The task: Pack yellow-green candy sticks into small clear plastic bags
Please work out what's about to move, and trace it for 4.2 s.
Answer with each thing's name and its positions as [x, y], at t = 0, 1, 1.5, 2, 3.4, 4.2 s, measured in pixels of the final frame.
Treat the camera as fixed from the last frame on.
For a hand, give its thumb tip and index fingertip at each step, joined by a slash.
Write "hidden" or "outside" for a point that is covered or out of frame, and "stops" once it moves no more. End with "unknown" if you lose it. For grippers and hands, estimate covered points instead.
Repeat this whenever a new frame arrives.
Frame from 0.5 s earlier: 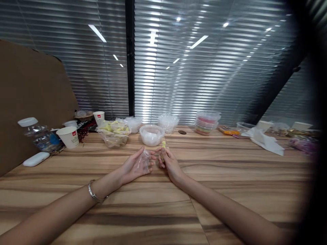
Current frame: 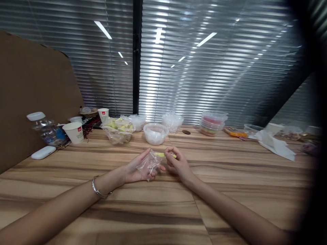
small clear plastic bag: [149, 165] [151, 174] [148, 171] [150, 173] [150, 174] [153, 169]
yellow-green candy stick: [162, 155] [154, 171] [150, 168] [149, 171] [151, 172] [154, 168]
left hand: [151, 148]/[164, 163] [156, 156]/[166, 173] [152, 153]/[160, 166] [153, 154]/[161, 167] [155, 156]/[162, 172] [154, 152]/[165, 166]
right hand: [167, 152]/[167, 154] [161, 158]/[163, 162] [160, 161]/[152, 160] [158, 164]/[153, 163] [159, 166]/[155, 166] [161, 158]/[164, 161]

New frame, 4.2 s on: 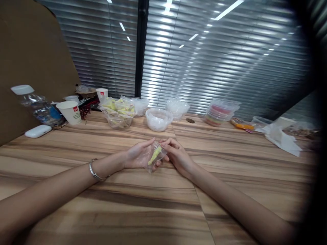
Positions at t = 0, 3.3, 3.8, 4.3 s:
small clear plastic bag: [153, 156] [146, 150] stops
yellow-green candy stick: [155, 155] [146, 150] stops
left hand: [155, 139]/[166, 153] [149, 134]/[153, 137] stops

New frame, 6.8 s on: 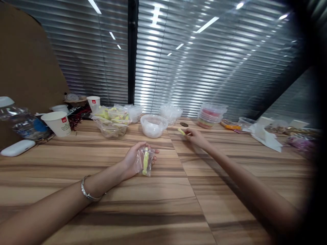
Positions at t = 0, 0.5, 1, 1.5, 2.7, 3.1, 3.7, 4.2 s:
small clear plastic bag: [145, 161] [144, 159] [144, 157] [147, 160] [146, 173] [147, 173] [145, 177] [157, 160]
yellow-green candy stick: [146, 161] [145, 160] [147, 158] [149, 160] [145, 176] [146, 173] [143, 179] [156, 162]
yellow-green candy stick: [183, 132] [152, 163] [167, 156] [172, 167] [168, 173] [168, 174] [166, 177] [176, 162]
left hand: [147, 144]/[150, 148] [145, 144]/[153, 148] [146, 143]/[153, 145] [148, 144]/[156, 144] [155, 148]/[168, 155] [156, 148]/[168, 154] [157, 150]/[169, 155] [159, 154]/[167, 157]
right hand: [185, 135]/[183, 134] [160, 168]/[157, 163] [173, 151]/[170, 142] [169, 156]/[166, 150] [160, 175]/[152, 161] [159, 175]/[153, 163] [156, 178]/[148, 163] [169, 158]/[167, 168]

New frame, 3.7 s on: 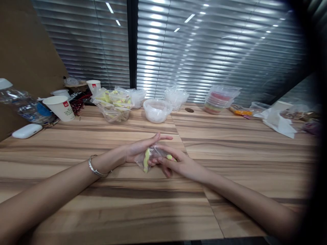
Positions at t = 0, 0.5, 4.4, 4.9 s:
small clear plastic bag: [149, 159] [161, 143] [167, 159] [166, 157]
yellow-green candy stick: [147, 160] [160, 145] [168, 163] [168, 159]
yellow-green candy stick: [169, 158] [179, 145] [178, 146] [181, 146]
right hand: [160, 159]/[151, 146] [172, 141]/[170, 151] [168, 147]/[175, 156] [170, 144]/[169, 145]

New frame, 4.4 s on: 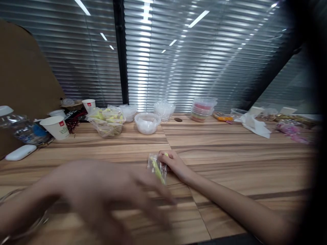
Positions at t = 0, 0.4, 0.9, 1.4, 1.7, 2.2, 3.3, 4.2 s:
small clear plastic bag: [157, 168] [155, 166] [149, 149] [150, 151] [147, 148] [153, 149] [147, 155] [137, 150]
yellow-green candy stick: [158, 171] [157, 168] [151, 149] [152, 151] [149, 148] [155, 149] [148, 157] [138, 152]
yellow-green candy stick: [167, 155] [168, 155] [176, 148] [162, 219] [175, 156] [169, 161] [161, 161] [166, 155]
right hand: [158, 157]/[164, 165] [158, 154]/[158, 154] [168, 145]/[165, 145] [150, 215]/[138, 224] [167, 144]/[162, 148] [160, 150]/[160, 151] [152, 164]/[156, 170] [167, 146]/[165, 141]

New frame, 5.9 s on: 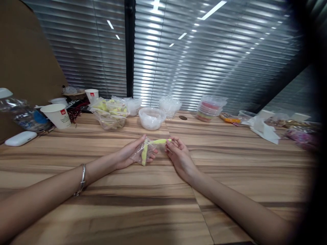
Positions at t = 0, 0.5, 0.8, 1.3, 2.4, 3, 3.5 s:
yellow-green candy stick: [160, 142] [159, 141] [158, 141] [152, 144] [143, 150] [141, 153] [142, 155]
right hand: [170, 143]/[171, 139] [169, 140]/[169, 137] [169, 141]/[169, 137] [164, 143]/[161, 140] [159, 152]/[155, 142] [157, 155]/[155, 145] [157, 156]/[155, 150]

